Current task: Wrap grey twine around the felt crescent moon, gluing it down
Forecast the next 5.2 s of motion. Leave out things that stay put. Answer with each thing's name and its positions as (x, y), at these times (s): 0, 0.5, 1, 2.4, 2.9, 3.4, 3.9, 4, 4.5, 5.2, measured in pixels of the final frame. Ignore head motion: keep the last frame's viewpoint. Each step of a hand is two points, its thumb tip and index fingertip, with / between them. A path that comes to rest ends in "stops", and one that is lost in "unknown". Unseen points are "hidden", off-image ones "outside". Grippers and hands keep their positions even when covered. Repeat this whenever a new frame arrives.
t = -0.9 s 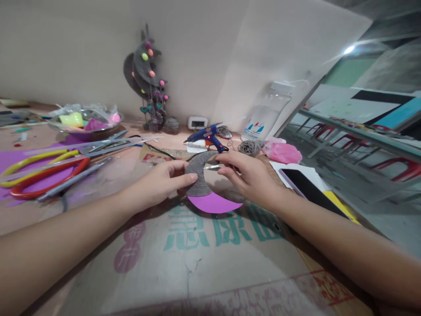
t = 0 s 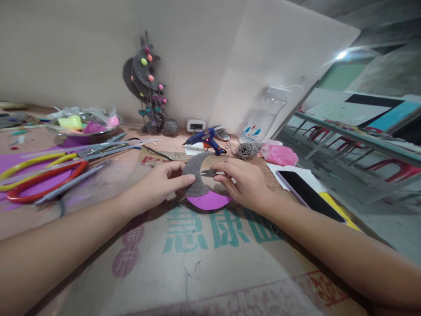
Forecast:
small metal thread snips: (210, 174) (210, 173) (211, 176) (211, 175) (221, 182) (224, 178) (223, 178) (223, 179) (225, 179) (228, 173)
left hand: (198, 177)/(193, 181) (199, 179)/(194, 182) (199, 184)/(200, 186) (195, 173)/(196, 182) (199, 176)/(196, 187) (200, 187)/(199, 186) (203, 186)/(200, 188) (201, 184)/(196, 191) (198, 183)/(196, 188) (198, 187)/(196, 189)
right hand: (216, 175)/(212, 171) (215, 175)/(211, 169) (216, 178)/(211, 174) (215, 178)/(211, 174) (207, 186)/(207, 185) (207, 179)/(212, 188) (207, 179)/(211, 188) (205, 179)/(209, 188) (210, 179)/(208, 179) (207, 171)/(217, 183)

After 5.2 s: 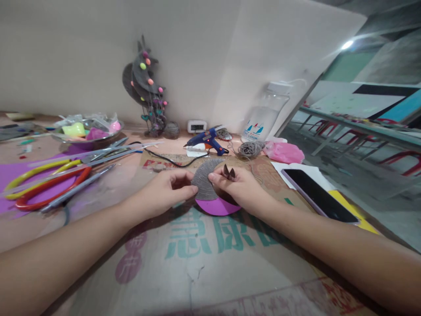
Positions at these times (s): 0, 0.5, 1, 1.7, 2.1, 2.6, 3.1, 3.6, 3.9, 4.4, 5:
purple felt crescent moon partly wrapped in grey twine: (205, 190) (207, 190) (206, 192) (204, 193) (207, 192) (201, 181) stops
small metal thread snips: (230, 174) (228, 171) (227, 173) (226, 178) (228, 176) (225, 160) (209, 185) (208, 182) (212, 177) (208, 179) (206, 178)
left hand: (199, 189)/(198, 192) (204, 190)/(200, 194) (202, 190)/(198, 198) (201, 188)/(198, 198) (204, 193)/(201, 197) (201, 182)/(195, 185) (202, 182)/(197, 181) (198, 183)/(200, 166) (198, 184)/(199, 171) (196, 184)/(197, 172) (196, 186)/(196, 174)
right hand: (209, 173)/(219, 185) (208, 174)/(217, 183) (207, 176)/(217, 187) (206, 178)/(214, 188) (207, 176)/(216, 186) (223, 165)/(217, 159) (215, 188)/(205, 169) (215, 185)/(204, 169) (216, 182)/(208, 168) (218, 178)/(209, 174) (215, 180)/(209, 175)

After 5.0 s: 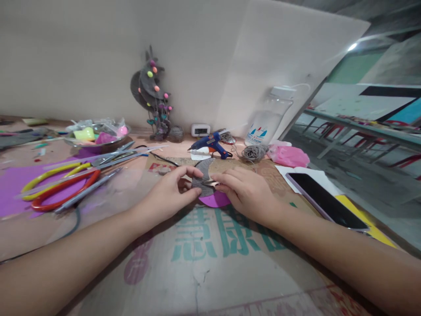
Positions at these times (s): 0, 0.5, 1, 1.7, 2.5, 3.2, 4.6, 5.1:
small metal thread snips: (210, 183) (210, 183) (210, 184) (211, 184) (224, 185) (223, 197) (219, 184) (215, 179)
left hand: (200, 190)/(201, 178) (201, 190)/(202, 179) (201, 190)/(201, 177) (200, 190)/(201, 179) (201, 188)/(200, 177) (195, 169)/(196, 166) (199, 186)/(203, 173) (198, 187)/(197, 177)
right hand: (220, 184)/(213, 179) (220, 184)/(213, 179) (220, 185)/(213, 178) (220, 185)/(212, 179) (223, 189)/(216, 183) (223, 192)/(215, 193) (216, 189)/(216, 179) (220, 183)/(217, 175)

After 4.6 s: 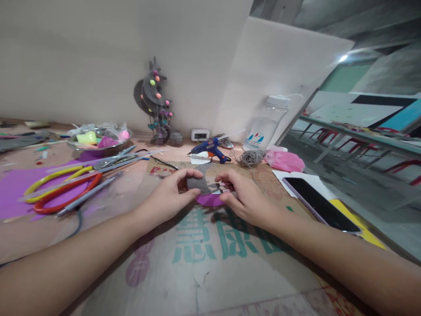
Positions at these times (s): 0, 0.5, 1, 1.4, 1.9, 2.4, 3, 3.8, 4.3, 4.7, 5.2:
left hand: (199, 190)/(202, 177) (198, 191)/(197, 181) (200, 193)/(197, 183) (200, 194)/(198, 183) stops

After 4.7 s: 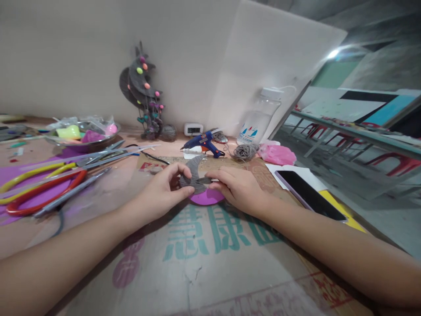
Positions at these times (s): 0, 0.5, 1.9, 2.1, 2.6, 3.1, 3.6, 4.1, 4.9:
purple felt crescent moon partly wrapped in grey twine: (197, 185) (198, 186) (194, 173) (193, 170) (192, 171) (194, 177) (186, 171) (185, 171) (182, 164)
small metal thread snips: (207, 182) (205, 182) (218, 163) stops
strand of grey twine: hidden hidden hidden (209, 168) (204, 178) (206, 178) (195, 189) stops
left hand: (193, 189)/(188, 179) (195, 190)/(189, 180) (193, 166)/(185, 181) (193, 165)/(184, 180) (190, 167)/(183, 182) (188, 165)/(197, 176) (181, 162)/(185, 174) (178, 161)/(182, 168) (175, 157)/(177, 166)
right hand: (209, 186)/(207, 176) (208, 186)/(206, 178) (198, 180)/(203, 188) (210, 166)/(214, 169) (202, 178)/(209, 188) (212, 179)/(206, 179) (201, 200)/(201, 196) (216, 164)/(219, 168) (217, 162)/(217, 166)

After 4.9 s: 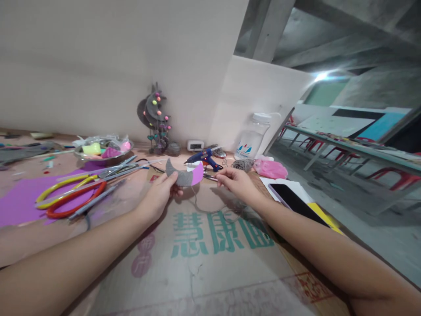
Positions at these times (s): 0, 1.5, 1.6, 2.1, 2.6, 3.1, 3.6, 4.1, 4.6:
purple felt crescent moon partly wrapped in grey twine: (187, 178) (199, 178) (199, 179) (194, 183) (196, 184) (193, 180) (193, 179) (193, 187) (193, 187)
strand of grey twine: (197, 202) hidden hidden hidden (205, 185) (206, 185) (199, 192) hidden hidden
left hand: (181, 172)/(183, 179) (191, 177)/(193, 190) (193, 178)/(190, 188) (196, 183)/(185, 199) (197, 184)/(187, 198) (193, 178)/(195, 192) (187, 179)/(185, 187) (184, 184)/(184, 190) (185, 183)/(184, 190)
right hand: (215, 176)/(216, 179) (206, 189)/(208, 191) (205, 191)/(207, 192) (208, 183)/(203, 190) (204, 189)/(202, 182) (212, 190)/(213, 192) (206, 199)/(204, 202) (220, 164)/(219, 163) (202, 163)/(206, 162)

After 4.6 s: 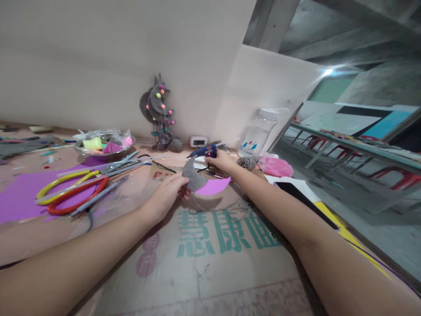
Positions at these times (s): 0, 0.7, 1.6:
purple felt crescent moon partly wrapped in grey twine: (198, 184) (194, 175) (195, 175)
blue hot glue gun: (207, 152) hidden (233, 193)

